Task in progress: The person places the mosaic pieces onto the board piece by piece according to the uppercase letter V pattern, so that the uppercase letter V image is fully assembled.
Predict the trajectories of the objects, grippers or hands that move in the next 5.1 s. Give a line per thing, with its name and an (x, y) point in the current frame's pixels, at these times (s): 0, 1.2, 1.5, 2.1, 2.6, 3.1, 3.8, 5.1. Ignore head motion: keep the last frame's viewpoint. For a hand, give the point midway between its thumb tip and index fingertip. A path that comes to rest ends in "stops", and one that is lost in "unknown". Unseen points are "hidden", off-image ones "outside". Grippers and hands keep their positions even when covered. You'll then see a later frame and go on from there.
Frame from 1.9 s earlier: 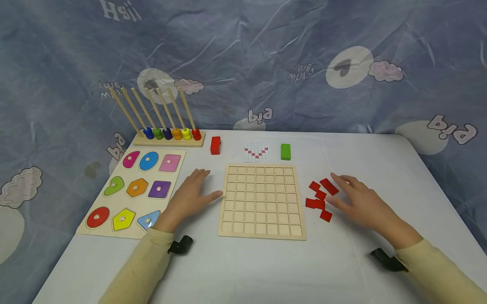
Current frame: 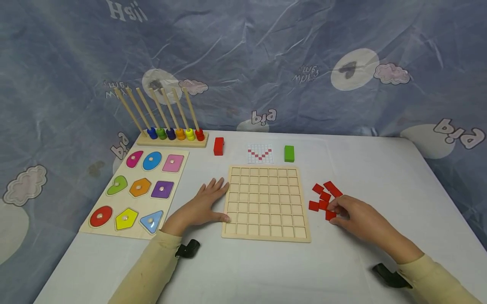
red square mosaic tile: (330, 215) (330, 215) (326, 213) (311, 205) (294, 208) (280, 213) (268, 219) (264, 219)
right hand: (336, 219) (334, 219) (331, 216) (316, 206) (299, 208) (285, 213) (272, 219) (268, 221)

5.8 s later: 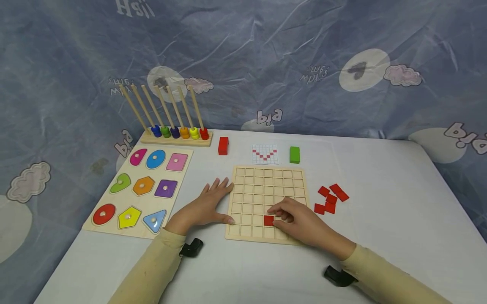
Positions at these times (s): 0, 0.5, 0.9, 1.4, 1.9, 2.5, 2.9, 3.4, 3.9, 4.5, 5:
red square mosaic tile: (320, 209) (320, 209) (320, 209) (320, 209) (320, 207) (320, 208) (319, 208) (316, 203) (309, 202) (289, 207) (273, 210)
right hand: (277, 219) (287, 219) (301, 215) (318, 209) (324, 208) (324, 210) (323, 209) (323, 204) (315, 203) (295, 207) (279, 211)

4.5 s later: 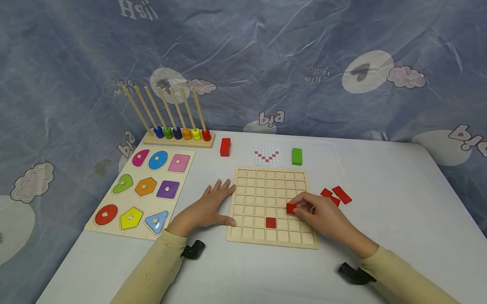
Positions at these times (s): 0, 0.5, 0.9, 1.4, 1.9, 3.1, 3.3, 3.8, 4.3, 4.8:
red square mosaic tile: (291, 209) (275, 212) (269, 211) (267, 211) (263, 211) stops
right hand: (298, 209) (281, 213) (275, 212) (273, 212) (269, 212) (264, 212) (264, 212) (267, 210) (279, 209) (296, 211)

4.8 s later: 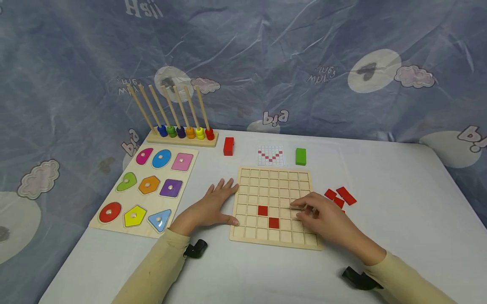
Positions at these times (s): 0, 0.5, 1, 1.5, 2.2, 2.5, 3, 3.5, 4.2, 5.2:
red square mosaic tile: (339, 214) (339, 214) (339, 214) (340, 214) (340, 214) (341, 215) (339, 214) (332, 211) (313, 208) (286, 204)
right hand: (300, 212) (326, 212) (344, 213) (346, 215) (344, 216) (345, 217) (345, 213) (338, 211) (319, 209) (292, 205)

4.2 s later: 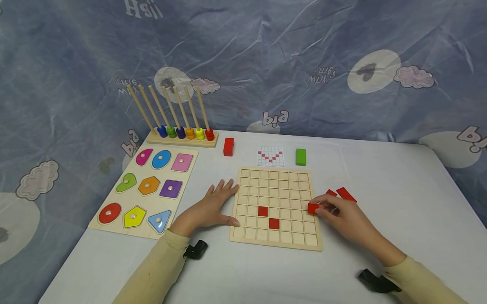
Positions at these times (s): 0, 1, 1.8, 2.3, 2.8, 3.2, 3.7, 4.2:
red square mosaic tile: (314, 209) (286, 205) (265, 204) (259, 200) (257, 200) stops
right hand: (319, 209) (292, 206) (271, 204) (264, 200) (261, 200) (260, 200) stops

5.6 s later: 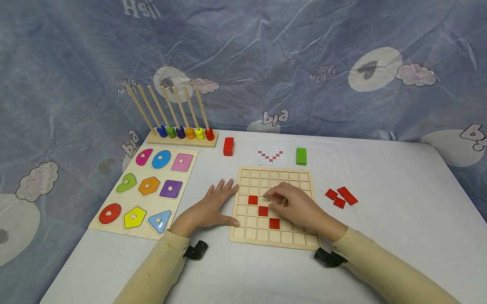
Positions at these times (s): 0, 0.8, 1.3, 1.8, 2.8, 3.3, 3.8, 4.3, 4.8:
red square mosaic tile: (339, 203) (339, 203) (339, 203) (339, 203) (339, 203) (339, 203) (336, 202) (328, 200) (314, 199)
right hand: (272, 202) (305, 205) (333, 203) (346, 203) (345, 204) (343, 206) (342, 202) (333, 199) (319, 199)

